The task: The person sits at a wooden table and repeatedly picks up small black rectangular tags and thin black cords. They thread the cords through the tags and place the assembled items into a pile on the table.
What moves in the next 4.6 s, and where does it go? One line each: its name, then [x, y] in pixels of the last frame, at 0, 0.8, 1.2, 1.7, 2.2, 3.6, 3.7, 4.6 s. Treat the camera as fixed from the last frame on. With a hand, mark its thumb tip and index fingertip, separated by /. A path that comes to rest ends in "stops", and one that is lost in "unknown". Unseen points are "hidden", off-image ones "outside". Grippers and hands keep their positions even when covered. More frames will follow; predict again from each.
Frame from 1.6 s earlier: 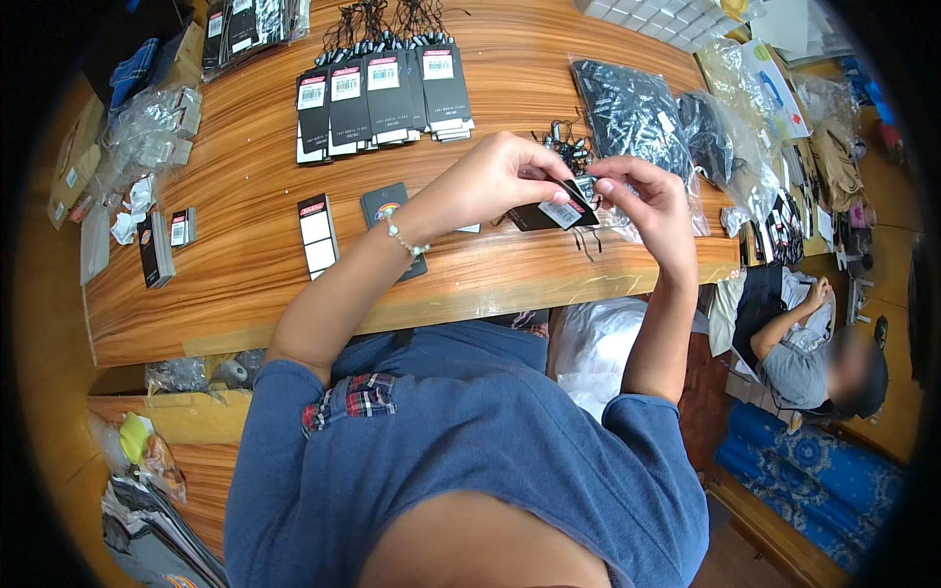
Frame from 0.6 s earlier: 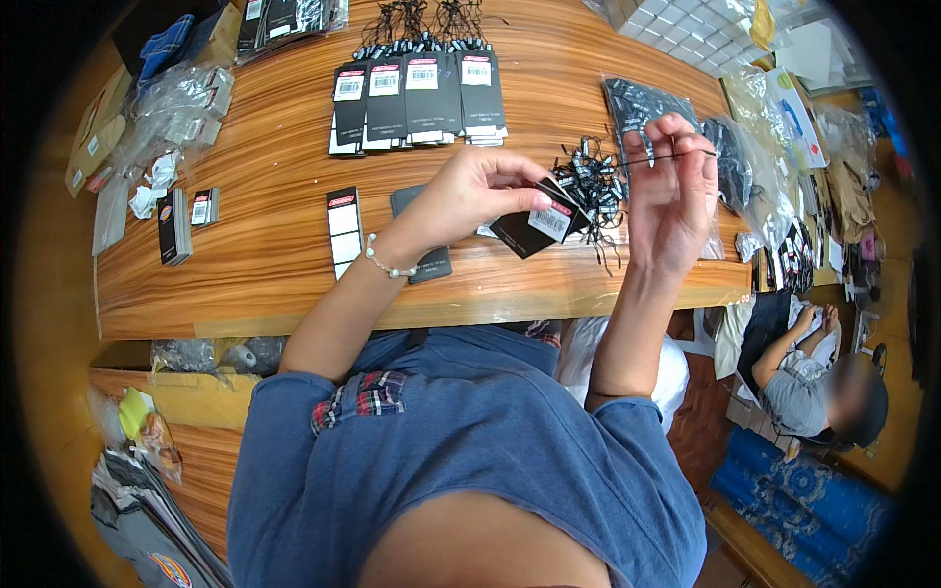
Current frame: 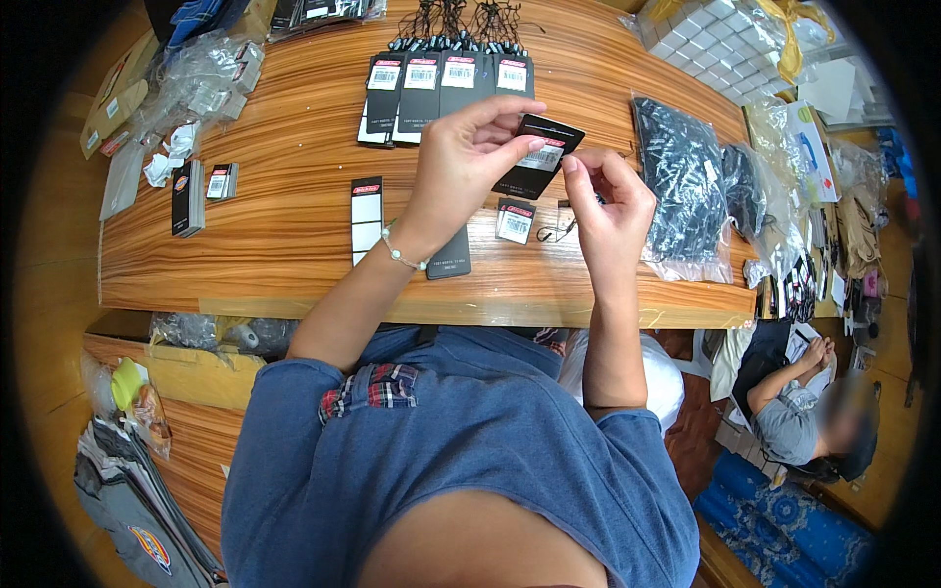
black hang tag with barcode label: [535, 159] [546, 174] [545, 187] [534, 180] [524, 138] [550, 185] [526, 184] [471, 230]
thin black cord with seal: [597, 198] [591, 190] [588, 190] [564, 148] [537, 173] [571, 169] [576, 169] [517, 197]
left hand: [538, 144]/[541, 113] [548, 154]/[543, 130] [556, 162]/[554, 138] [548, 150]/[545, 135] [535, 144]/[537, 127] [526, 189]/[537, 172] [519, 191]/[527, 168] [372, 196]/[370, 165]
right hand: [568, 160]/[571, 166] [568, 144]/[574, 147] [567, 147]/[574, 152] [559, 144]/[565, 148] [551, 140]/[554, 139] [628, 124]/[614, 123] [658, 122]/[647, 117] [543, 181]/[540, 162]

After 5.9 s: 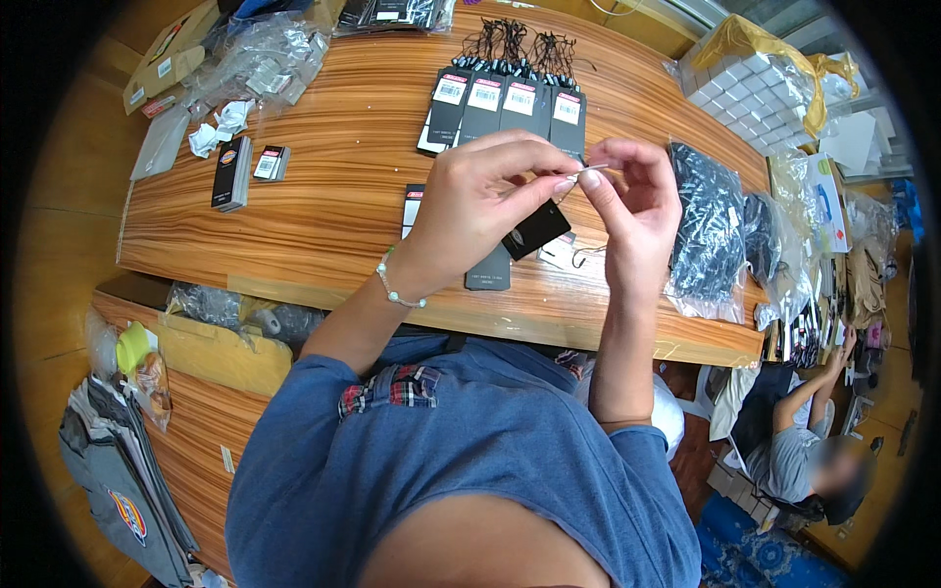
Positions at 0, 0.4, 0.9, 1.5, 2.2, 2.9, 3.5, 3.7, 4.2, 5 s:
black hang tag with barcode label: [535, 229] [530, 234] [549, 223] [542, 192] [539, 204] [548, 216] [518, 232] [536, 248] [568, 219] [585, 116]
thin black cord with seal: [591, 169] [578, 190] [626, 175] [599, 166] [576, 173] [569, 196] [547, 198] [560, 164] [634, 144] [645, 48]
narrow black tag with white panels: [541, 176] [559, 182] [576, 188] [550, 169] hidden hidden hidden [501, 266] hidden hidden
left hand: [563, 180]/[571, 164] [545, 196]/[564, 185] [527, 186]/[536, 179] [554, 186]/[547, 164] [547, 179]/[565, 158] [540, 190]/[562, 181] [539, 194]/[553, 189] [555, 170]/[569, 160] [580, 194]/[580, 148] [596, 107]/[604, 66]
right hand: [585, 170]/[600, 162] [598, 180]/[591, 176] [720, 157]/[703, 149] [659, 162]/[657, 147] [590, 187]/[604, 158] [582, 194]/[606, 170] [555, 198]/[557, 171] [554, 184]/[524, 172] [636, 141]/[610, 136] [639, 39]/[623, 32]

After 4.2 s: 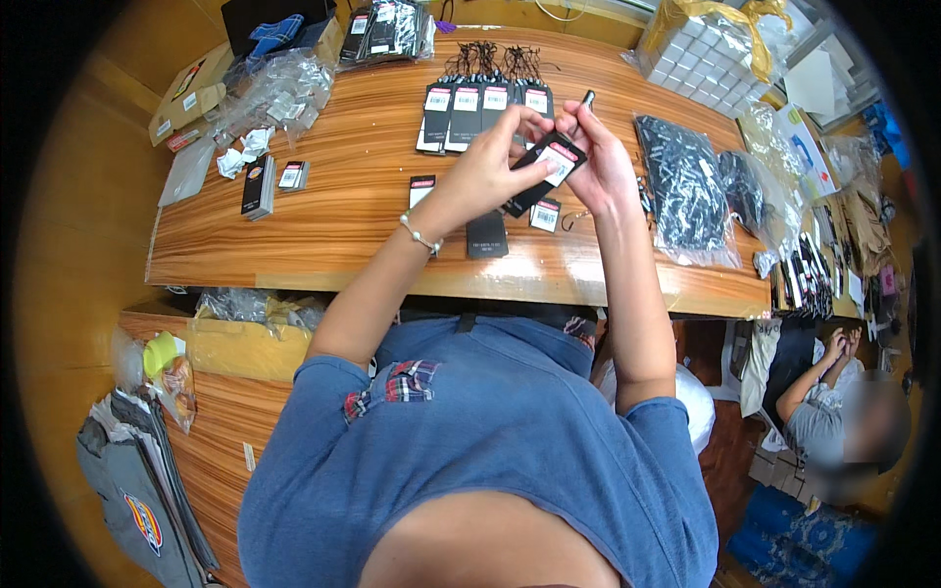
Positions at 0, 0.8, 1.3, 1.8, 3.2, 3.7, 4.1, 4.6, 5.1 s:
black hang tag with barcode label: [541, 173] [548, 101] [541, 121] stops
thin black cord with seal: [584, 106] [588, 38] [553, 62] [531, 76] [530, 71] hidden hidden hidden hidden
black hang tag with logo: [487, 234] [487, 234] [487, 234] [487, 234] [486, 217] [501, 242] [507, 240] [521, 250] [532, 243]
small barcode tag: [545, 215] [545, 215] [545, 215] [545, 215] [548, 210] [510, 230] [511, 225] [525, 233] [534, 228]
thin black cord with seal: hidden hidden hidden hidden hidden hidden hidden [613, 190] [628, 172]
left hand: [546, 151]/[539, 116] [556, 92]/[556, 58] [544, 114]/[540, 85] [538, 113]/[528, 81] [485, 213]/[471, 177] [490, 225]/[484, 209] [498, 226]/[498, 202] [515, 234]/[519, 213] [526, 226]/[532, 209]
right hand: [587, 105]/[563, 104] [582, 31]/[568, 29] [553, 44]/[543, 45] [524, 37]/[515, 42] [556, 218]/[567, 204] [518, 227]/[525, 206] [580, 205]/[586, 192] [604, 190]/[609, 185] [625, 167]/[627, 158]

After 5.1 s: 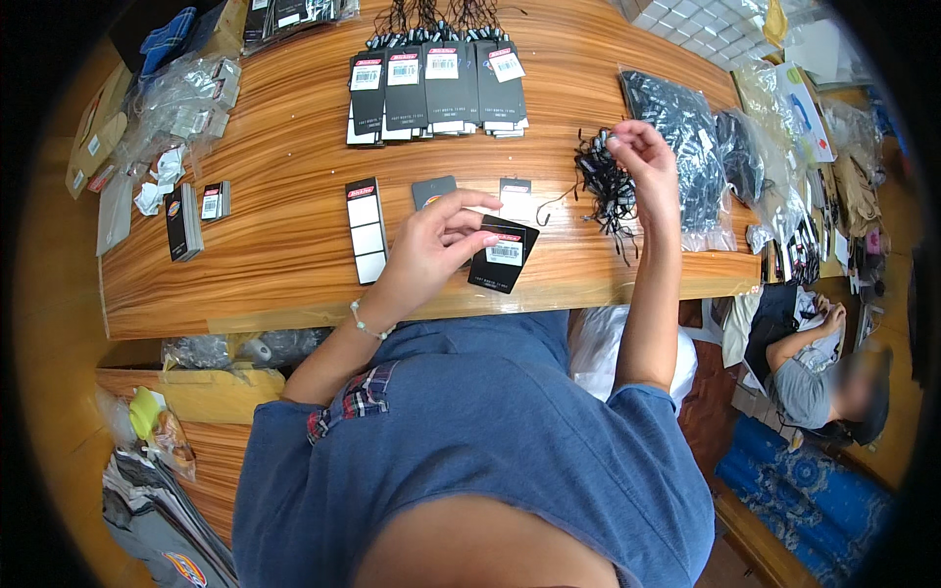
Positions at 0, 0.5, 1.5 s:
black hang tag with logo: [501, 256] [603, 234] [544, 246]
small barcode tag: [504, 248] [610, 219] [556, 238]
thin black cord with seal: [613, 147] [629, 175] [603, 199]
left hand: [493, 239]/[499, 214] [596, 201]/[607, 183] [548, 219]/[561, 202]
right hand: [610, 142]/[612, 128] [633, 174]/[641, 168] [658, 156]/[632, 144]

